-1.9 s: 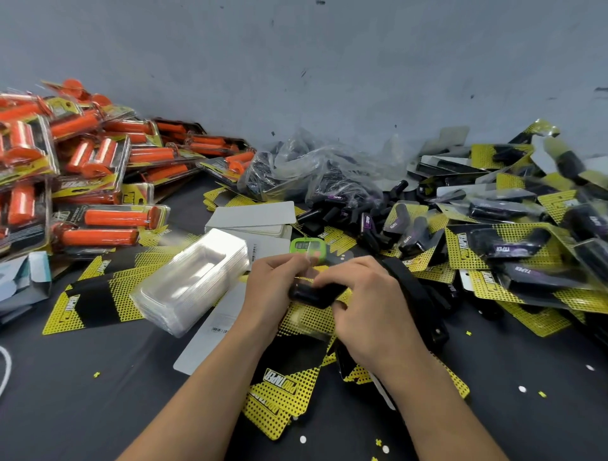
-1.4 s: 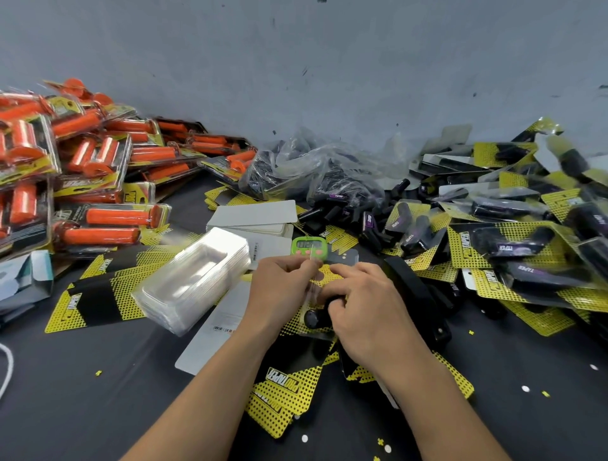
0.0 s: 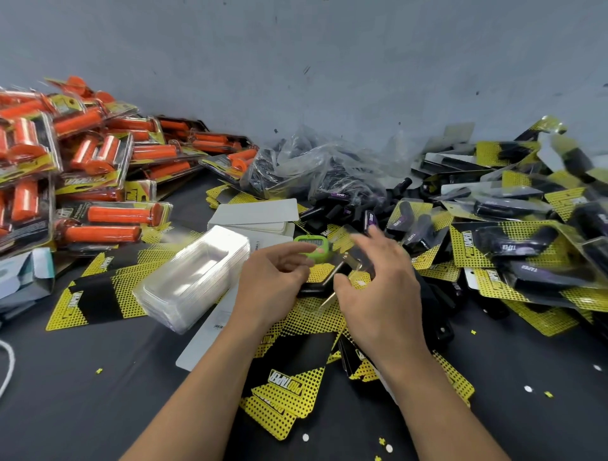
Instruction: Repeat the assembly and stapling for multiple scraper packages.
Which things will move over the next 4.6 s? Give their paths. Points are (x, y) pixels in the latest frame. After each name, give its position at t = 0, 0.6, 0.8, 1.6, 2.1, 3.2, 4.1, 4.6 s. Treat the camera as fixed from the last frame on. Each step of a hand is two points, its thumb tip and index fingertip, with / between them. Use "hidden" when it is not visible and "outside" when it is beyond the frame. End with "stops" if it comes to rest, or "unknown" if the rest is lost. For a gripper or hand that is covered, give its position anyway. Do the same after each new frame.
black angled scraper: (321, 288) (309, 284) (318, 273) (303, 243) (278, 246) (281, 250) (285, 251) (270, 245)
clear plastic blister shell: (333, 280) (315, 279) (320, 269) (323, 243) (291, 245) (290, 250) (293, 244) (282, 245)
yellow and black backing card: (302, 352) (302, 352) (302, 352) (302, 352) (302, 347) (335, 319) (348, 247) (287, 289)
left hand: (305, 267)/(317, 246) (295, 263)/(302, 238) (295, 276)/(311, 244) (295, 231)/(312, 225) (248, 226)/(298, 229) (257, 226)/(302, 233) (260, 225)/(305, 229) (248, 226)/(300, 236)
right hand: (337, 274)/(348, 232) (345, 270)/(338, 262) (352, 267)/(341, 254) (350, 247)/(329, 259) (310, 325)/(326, 282) (353, 263)/(355, 262) (364, 278)/(353, 220) (275, 302)/(300, 257)

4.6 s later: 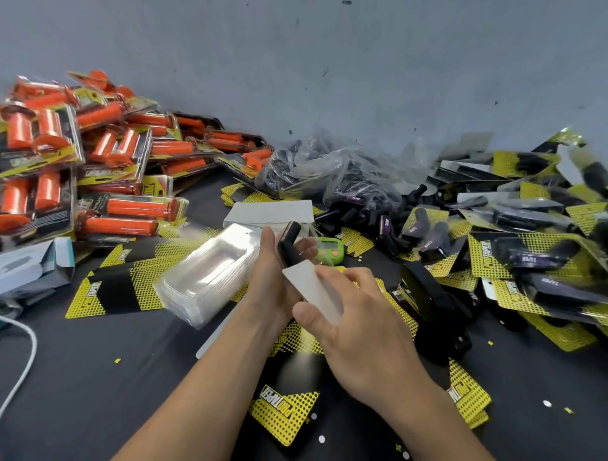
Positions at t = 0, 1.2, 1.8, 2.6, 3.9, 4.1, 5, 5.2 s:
black angled scraper: (288, 245) (344, 250) (334, 252) (348, 253) (383, 236) hidden hidden hidden
clear plastic blister shell: (299, 245) (340, 242) (333, 240) (350, 246) (380, 235) (354, 223) (330, 225) (335, 232)
yellow and black backing card: (315, 290) (369, 319) (365, 322) (372, 325) (380, 306) (361, 291) (344, 290) (337, 282)
left hand: (266, 225)/(318, 237) (330, 261)/(325, 245) (315, 259)/(321, 252) (342, 294)/(337, 248) (365, 289)/(381, 251) (338, 276)/(358, 247) (327, 239)/(324, 233) (320, 229)/(323, 239)
right hand: (297, 302)/(320, 258) (354, 286)/(361, 295) (351, 287)/(359, 293) (367, 290)/(376, 279) (384, 274)/(397, 282) (371, 291)/(374, 269) (351, 302)/(349, 299) (351, 287)/(354, 317)

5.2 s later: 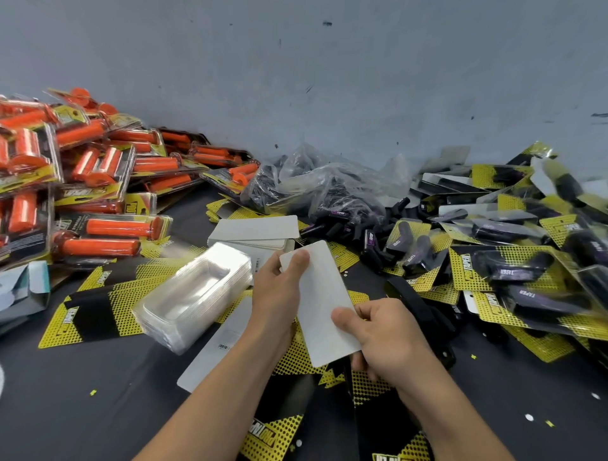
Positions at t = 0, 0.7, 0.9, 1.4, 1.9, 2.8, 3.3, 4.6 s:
black angled scraper: hidden (336, 276) (328, 280) (311, 263) (303, 264) (292, 254) (286, 252) (305, 253)
clear plastic blister shell: (319, 251) (339, 277) (327, 282) (315, 270) (309, 273) (301, 261) (295, 259) (308, 259)
yellow and black backing card: (321, 302) (328, 278) (316, 277) (320, 275) (311, 276) (301, 260) (295, 258) (309, 261)
black stapler: (427, 316) (427, 316) (427, 316) (427, 316) (401, 304) (343, 320) (341, 318) (340, 315)
left hand: (304, 248)/(307, 258) (318, 254)/(336, 266) (333, 275)/(331, 280) (309, 260)/(324, 251) (302, 262)/(308, 259) (290, 254)/(299, 245) (286, 249)/(298, 241) (301, 254)/(309, 243)
right hand: (335, 306)/(339, 337) (328, 318)/(340, 332) (314, 346)/(318, 340) (334, 296)/(351, 323) (428, 275)/(425, 279) (331, 340)/(345, 303) (332, 344)/(338, 299) (330, 335)/(342, 297)

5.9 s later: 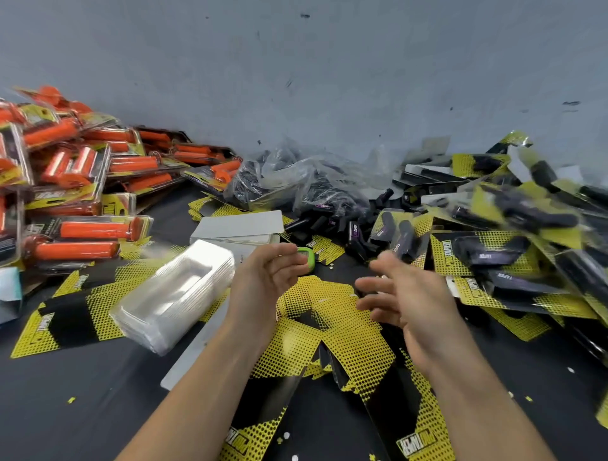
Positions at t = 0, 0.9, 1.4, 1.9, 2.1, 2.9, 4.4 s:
clear plastic blister shell: hidden (204, 266) (186, 239) (276, 222) (292, 262) (143, 193) (298, 262)
left hand: (288, 250)/(302, 249) (205, 261)/(188, 237) (174, 228)/(172, 233) (260, 230)/(261, 226) (272, 240)/(277, 246) (129, 189)/(136, 183) (281, 236)/(312, 244)
right hand: (380, 252)/(368, 266) (339, 302)/(332, 299) (336, 305)/(330, 300) (315, 280)/(315, 296) (306, 283)/(311, 285) (241, 268)/(252, 245) (344, 257)/(347, 225)

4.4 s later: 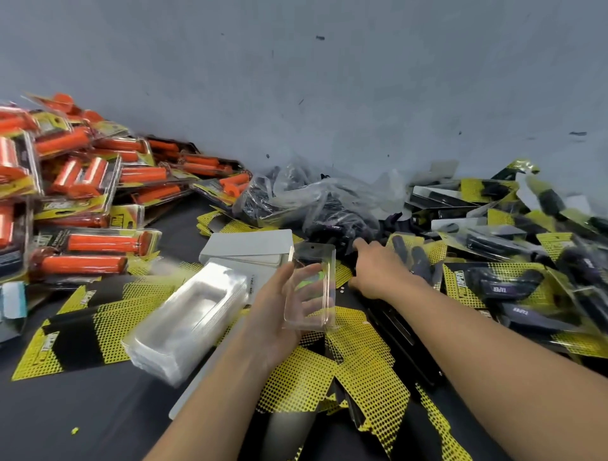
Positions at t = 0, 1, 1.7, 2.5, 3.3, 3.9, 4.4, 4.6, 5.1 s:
clear plastic blister shell: (311, 287) (326, 327) (346, 294) (366, 286) (349, 304) (359, 335) (329, 333) (336, 323) (345, 303)
black angled scraper: hidden (344, 304) (342, 317) (356, 279) (368, 269) (358, 325) (338, 330) (338, 323) (347, 307)
left hand: (295, 261)/(325, 269) (331, 291)/(355, 292) (346, 328)/(358, 292) (330, 284)/(340, 270) (325, 270)/(336, 278) (344, 296)/(353, 307) (326, 302)/(340, 291) (329, 288)/(337, 282) (339, 284)/(356, 276)
right hand: (354, 281)/(357, 248) (329, 321)/(341, 265) (347, 295)/(385, 280) (373, 283)/(423, 254) (373, 284)/(381, 275) (378, 308)/(354, 297) (343, 322)/(320, 282) (338, 319)/(343, 281) (360, 284)/(347, 321)

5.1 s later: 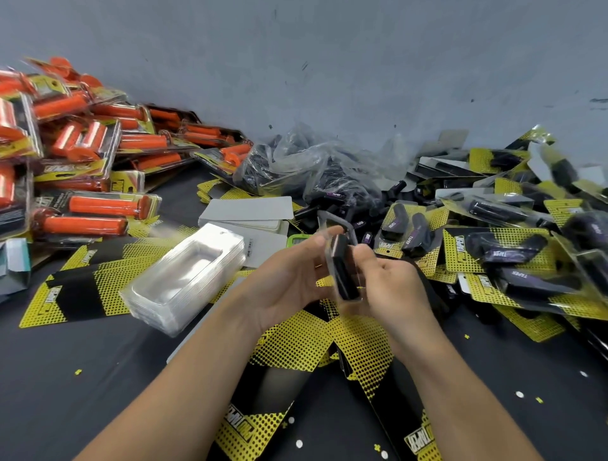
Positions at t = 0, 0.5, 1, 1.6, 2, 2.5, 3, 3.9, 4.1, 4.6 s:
clear plastic blister shell: (340, 261) (312, 248) (312, 248) (309, 239) (325, 236) (327, 238) (327, 235) (324, 218) (334, 213) (365, 229)
black angled scraper: (342, 266) (305, 243) (307, 242) (305, 241) (323, 242) (326, 243) (327, 242) hidden hidden hidden
yellow and black backing card: (388, 380) (380, 376) (403, 286) (341, 324) (349, 319) (351, 317) (355, 317) (337, 279) (340, 265) (354, 238)
left hand: (334, 241)/(353, 236) (290, 222)/(309, 221) (291, 222)/(314, 219) (297, 225)/(315, 213) (313, 252)/(311, 237) (308, 247)/(306, 238) (319, 265)/(314, 245) (317, 260)/(308, 221) (324, 247)/(313, 231) (305, 224)/(312, 232)
right hand: (357, 243)/(342, 281) (331, 373)/(360, 329) (410, 235)/(399, 253) (321, 277)/(314, 298) (358, 264)/(361, 296) (356, 259)/(364, 295) (362, 262)/(370, 295) (339, 279)/(333, 287) (345, 257)/(352, 300) (352, 268)/(363, 286)

